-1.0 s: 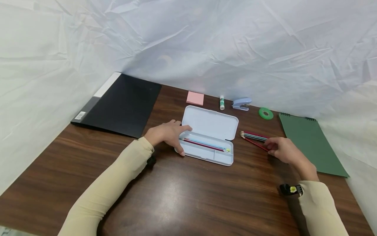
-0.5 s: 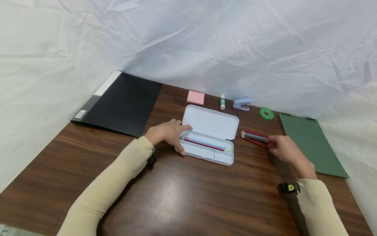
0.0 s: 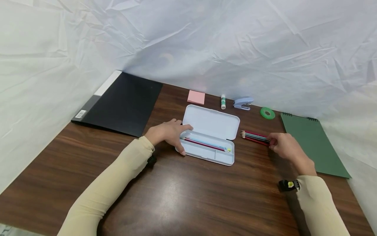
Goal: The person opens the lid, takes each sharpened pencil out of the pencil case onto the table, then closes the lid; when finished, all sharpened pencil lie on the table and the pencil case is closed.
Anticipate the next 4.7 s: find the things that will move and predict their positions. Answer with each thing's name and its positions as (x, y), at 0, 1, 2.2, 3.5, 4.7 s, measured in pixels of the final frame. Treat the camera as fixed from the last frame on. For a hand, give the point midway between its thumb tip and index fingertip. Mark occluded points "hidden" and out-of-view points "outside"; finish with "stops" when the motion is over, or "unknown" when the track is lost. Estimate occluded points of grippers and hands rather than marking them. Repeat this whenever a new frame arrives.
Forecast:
red pencil: (206, 145) (206, 145) hidden (201, 140) (206, 142)
right hand: (272, 144) (263, 135) (205, 147) (204, 145) (207, 145)

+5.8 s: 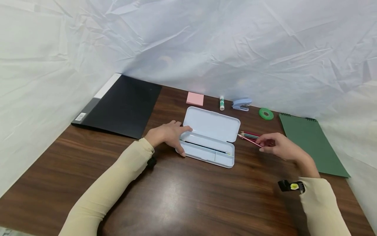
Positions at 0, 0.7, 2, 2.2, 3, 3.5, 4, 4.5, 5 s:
black pencil: (206, 147) (206, 147) (206, 147) (206, 147) (206, 147) (202, 145) (204, 143) (244, 135) (257, 147)
right hand: (261, 148) (268, 149) (268, 144) (267, 142) (211, 146) (205, 148) (211, 146) (252, 141) (266, 151)

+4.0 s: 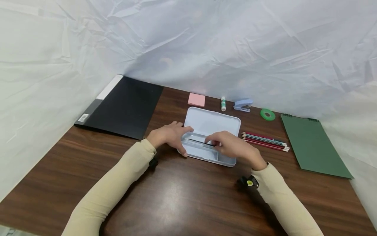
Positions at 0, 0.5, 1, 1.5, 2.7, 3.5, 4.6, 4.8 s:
black pencil: (206, 144) (245, 135) (258, 148) stops
right hand: (212, 146) (253, 141) (267, 152) (271, 150) (261, 136) (207, 149) stops

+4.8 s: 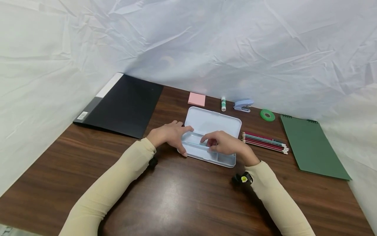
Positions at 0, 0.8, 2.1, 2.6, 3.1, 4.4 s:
light blue pencil: hidden (209, 141) (261, 149) (259, 148) stops
right hand: (206, 147) (217, 144) (270, 153) (267, 151) (267, 149) unknown

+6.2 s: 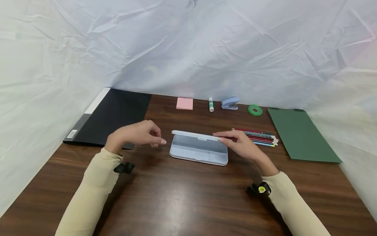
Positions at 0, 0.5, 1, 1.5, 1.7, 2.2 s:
left hand: (164, 143) (193, 134) (196, 145) stops
right hand: (218, 138) (207, 147) (204, 148) unknown

